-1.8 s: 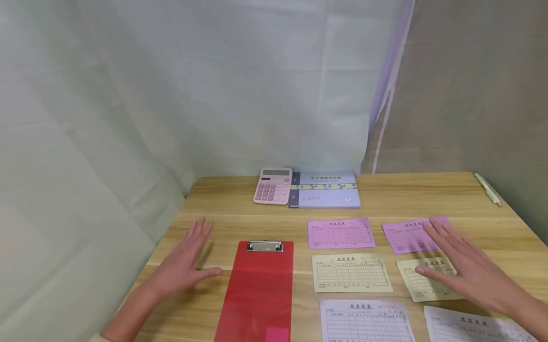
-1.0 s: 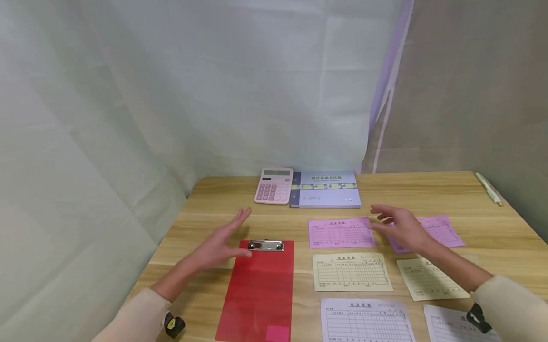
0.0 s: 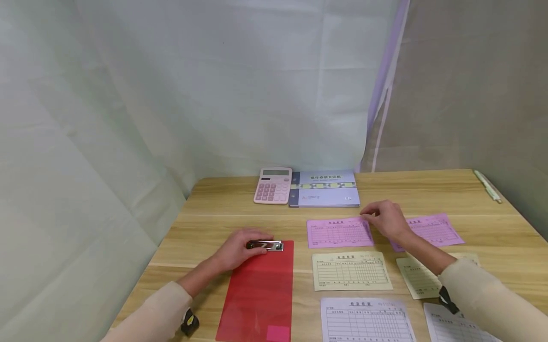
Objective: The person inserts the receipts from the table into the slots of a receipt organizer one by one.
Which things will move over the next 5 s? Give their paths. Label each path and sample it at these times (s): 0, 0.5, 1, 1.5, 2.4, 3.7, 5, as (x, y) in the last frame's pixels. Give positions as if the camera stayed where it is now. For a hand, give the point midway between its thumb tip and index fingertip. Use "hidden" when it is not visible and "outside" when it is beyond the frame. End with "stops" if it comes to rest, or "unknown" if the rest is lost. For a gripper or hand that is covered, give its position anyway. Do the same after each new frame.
pink receipt: (340, 233) (340, 232) (330, 226) (307, 227) (271, 271) (265, 269) (264, 260)
right hand: (353, 216) (353, 219) (341, 207) (323, 206) (287, 251) (281, 252) (278, 248)

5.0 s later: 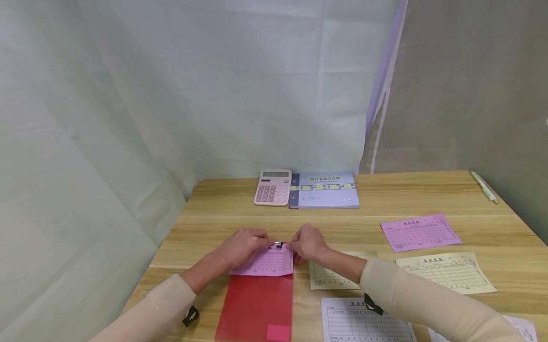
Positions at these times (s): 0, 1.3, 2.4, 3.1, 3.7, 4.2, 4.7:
yellow receipt: (337, 276) (337, 276) (337, 276) (337, 276) (347, 259) (345, 258) (321, 248)
right hand: (278, 249) (278, 249) (332, 230) (358, 256) (353, 247) (352, 246) (332, 231)

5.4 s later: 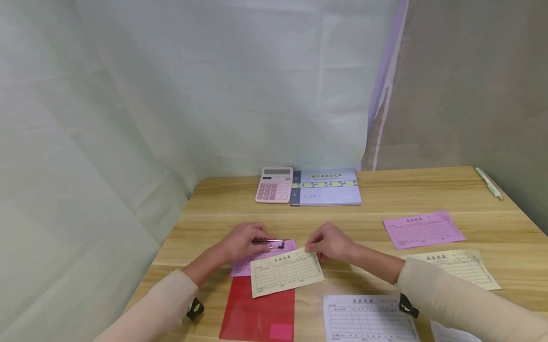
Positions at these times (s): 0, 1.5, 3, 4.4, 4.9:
yellow receipt: (286, 272) (266, 267) (266, 260) stops
right hand: (298, 251) (280, 249) (280, 246) (280, 247) (297, 236)

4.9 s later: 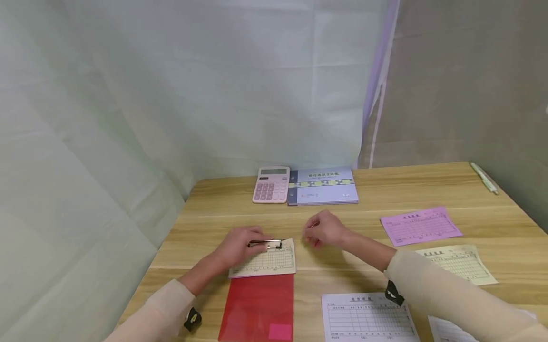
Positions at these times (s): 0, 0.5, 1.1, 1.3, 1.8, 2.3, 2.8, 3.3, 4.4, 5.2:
white receipt: (369, 317) (369, 317) (369, 317) (368, 317) (363, 302) (349, 281) (344, 277) (347, 276) (304, 266) (265, 272)
right hand: (295, 236) (332, 243) (368, 287) (373, 295) (370, 293) (355, 268) (354, 262) (361, 258) (316, 244) (278, 251)

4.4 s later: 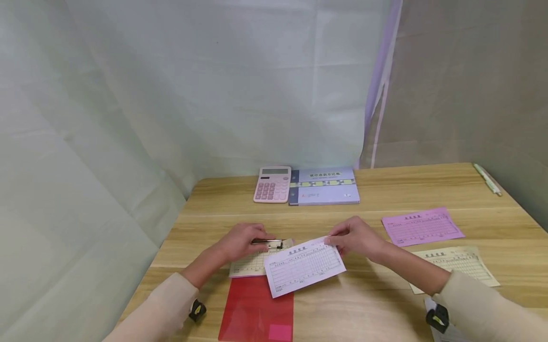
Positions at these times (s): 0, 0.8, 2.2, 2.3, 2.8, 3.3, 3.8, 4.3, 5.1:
white receipt: (304, 266) (265, 272) (265, 260) stops
right hand: (316, 244) (279, 250) (281, 248) (281, 248) (281, 241) (280, 250) (279, 251) (300, 232) (404, 198)

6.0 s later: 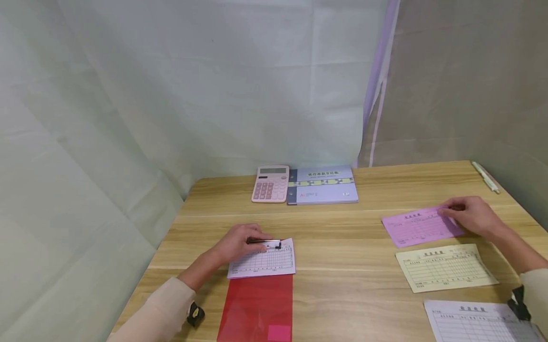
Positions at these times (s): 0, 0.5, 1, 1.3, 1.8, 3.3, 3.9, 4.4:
pink receipt: (422, 225) (412, 217) (364, 227) (347, 243) (344, 248) (266, 276) (266, 273) (264, 266)
right hand: (433, 211) (424, 199) (375, 210) (359, 228) (356, 230) (279, 253) stops

